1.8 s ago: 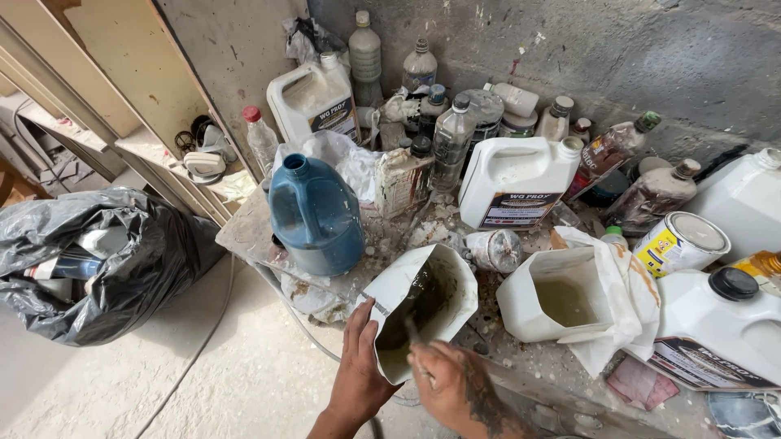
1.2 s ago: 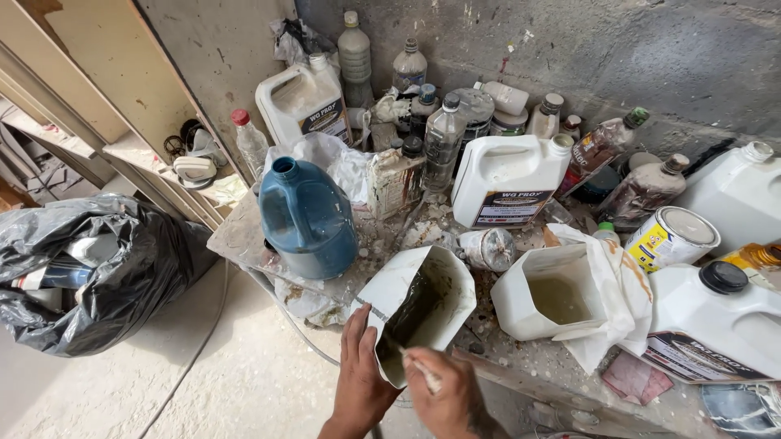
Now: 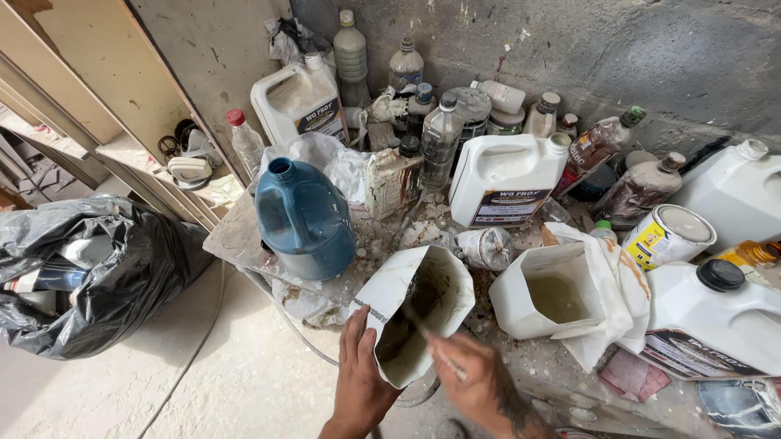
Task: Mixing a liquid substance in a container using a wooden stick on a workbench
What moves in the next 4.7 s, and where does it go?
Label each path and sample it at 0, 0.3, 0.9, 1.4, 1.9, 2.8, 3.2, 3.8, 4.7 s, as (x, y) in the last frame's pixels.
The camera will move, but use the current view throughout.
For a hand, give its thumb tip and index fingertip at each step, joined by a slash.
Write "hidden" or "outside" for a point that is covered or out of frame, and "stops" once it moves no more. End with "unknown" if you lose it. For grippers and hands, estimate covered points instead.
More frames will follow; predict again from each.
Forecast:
wooden stirring stick: (431, 340) (424, 355) (423, 349) (437, 326) (425, 353) (433, 334) (419, 361) (424, 358) (434, 340)
right hand: (434, 352)/(426, 339) (425, 366)/(417, 355) (419, 363)/(417, 361) (435, 339)/(434, 325) (421, 361)/(418, 346) (434, 352)/(429, 334) (416, 365)/(413, 354) (421, 367)/(419, 354) (429, 344)/(427, 330)

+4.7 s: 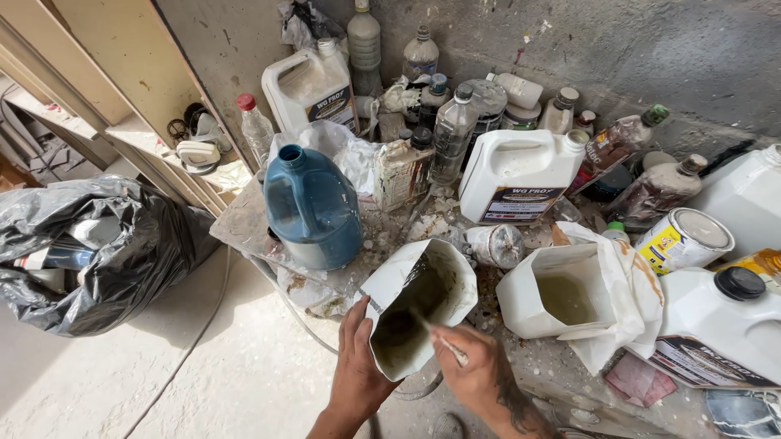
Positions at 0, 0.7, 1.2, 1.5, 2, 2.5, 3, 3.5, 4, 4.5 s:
wooden stirring stick: (438, 337) (420, 343) (433, 323) (433, 322) (444, 331) (421, 339) (433, 315) (440, 329) (419, 345) (438, 317)
right hand: (433, 341)/(432, 326) (413, 348)/(411, 336) (432, 334)/(431, 322) (432, 331)/(429, 321) (440, 338)/(439, 330) (421, 347)/(415, 333) (428, 325)/(428, 316) (439, 338)/(436, 331) (414, 354)/(408, 340) (432, 326)/(433, 310)

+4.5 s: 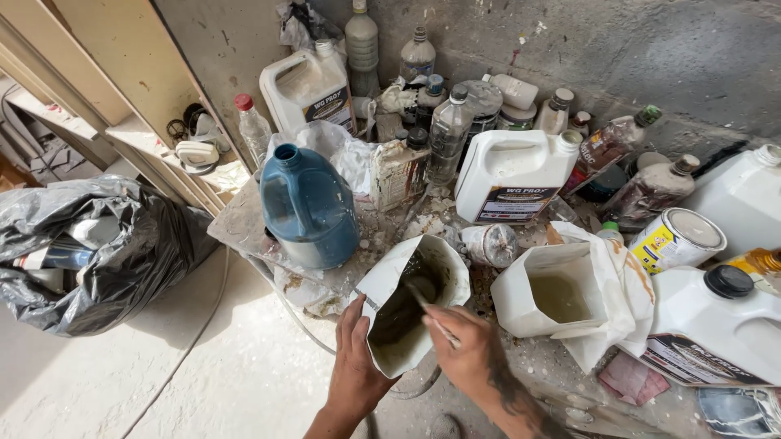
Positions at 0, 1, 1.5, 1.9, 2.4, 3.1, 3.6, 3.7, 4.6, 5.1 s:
wooden stirring stick: (432, 315) (417, 339) (440, 313) (435, 312) (423, 341) (433, 334) (424, 340) (411, 361) (413, 345) (440, 318)
right hand: (427, 324)/(427, 308) (412, 343)/(410, 335) (434, 324)/(436, 309) (430, 327)/(430, 330) (419, 347)/(415, 334) (429, 345)/(429, 334) (419, 353)/(418, 338) (407, 366)/(404, 356) (408, 352)/(404, 337) (434, 327)/(435, 316)

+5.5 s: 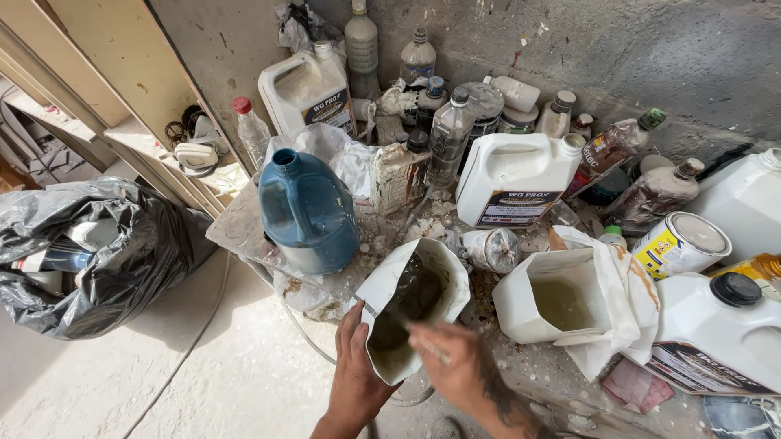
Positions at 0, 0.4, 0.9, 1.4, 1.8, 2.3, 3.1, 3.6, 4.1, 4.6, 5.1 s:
wooden stirring stick: (421, 339) (422, 346) (433, 300) (421, 311) (440, 307) (444, 332) (439, 313) (413, 320) (406, 312) (404, 300) (422, 274)
left hand: (410, 364)/(367, 319) (407, 360)/(365, 315) (414, 361)/(370, 316) (415, 358)/(374, 321) (402, 358)/(376, 326) (403, 356)/(377, 330) (414, 361)/(379, 334) (407, 357)/(370, 327) (404, 362)/(369, 335) (406, 362)/(369, 321) (404, 354)/(377, 316)
right hand: (416, 342)/(409, 330) (422, 355)/(415, 345) (429, 310)/(426, 296) (415, 327)/(412, 316) (438, 325)/(435, 311) (443, 341)/(440, 332) (434, 330)/(434, 317) (404, 332)/(407, 325) (400, 325)/(399, 329) (401, 324)/(398, 321) (420, 288)/(419, 289)

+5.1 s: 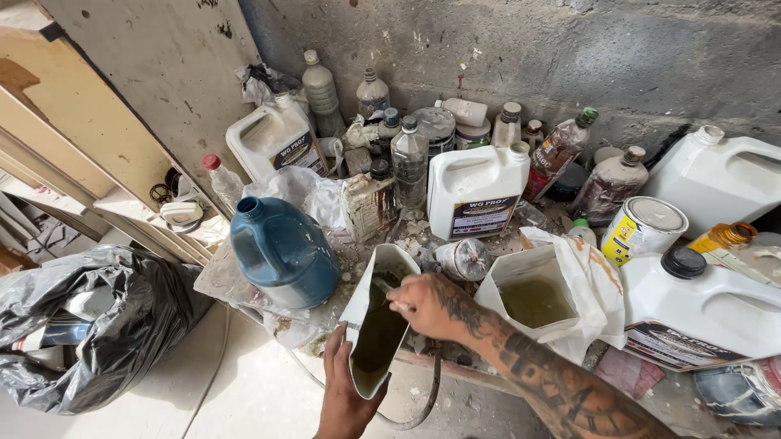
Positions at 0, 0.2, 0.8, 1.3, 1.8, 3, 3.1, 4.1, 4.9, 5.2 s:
cut-open white plastic jug with dark mixture: (377, 320) (374, 317) (373, 312) (367, 309) (365, 308) (388, 342) (389, 343) (393, 337) stops
wooden stirring stick: (392, 294) (389, 281) (385, 284) (382, 245) (373, 274) (401, 358) (405, 373) (414, 367) (415, 360) (416, 354)
left hand: (387, 376)/(353, 342) (383, 374)/(352, 339) (383, 372)/(346, 326) (379, 365)/(338, 324) (378, 367)/(335, 322) (387, 388)/(345, 357) (388, 386)/(342, 357) (396, 386)/(352, 352) stops
right hand: (391, 308)/(390, 309) (383, 283)/(383, 279) (379, 290)/(377, 286) (381, 248)/(380, 251) (368, 281)/(368, 278) (390, 365)/(385, 351) (396, 379)/(393, 371) (412, 376)/(406, 359) (411, 369)/(407, 355) (413, 365)/(412, 351)

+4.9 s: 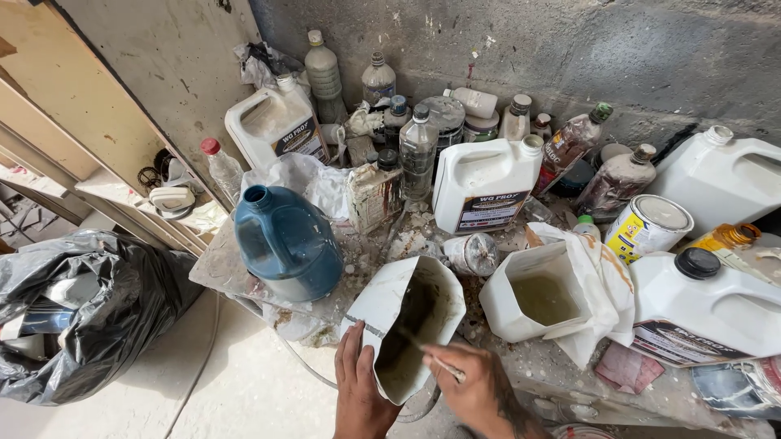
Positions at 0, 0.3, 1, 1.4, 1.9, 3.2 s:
wooden stirring stick: (430, 352) (430, 346) (417, 342) (414, 353) (440, 330) (531, 268)
left hand: (407, 376)/(370, 339) (398, 375)/(372, 343) (406, 373)/(371, 343) (408, 373)/(368, 343) (397, 372)/(367, 346) (311, 359)/(321, 307)
right hand: (426, 362)/(421, 347) (427, 357)/(426, 343) (417, 369)/(416, 367) (411, 373)/(410, 373) (437, 337)/(431, 318) (493, 280)/(455, 234)

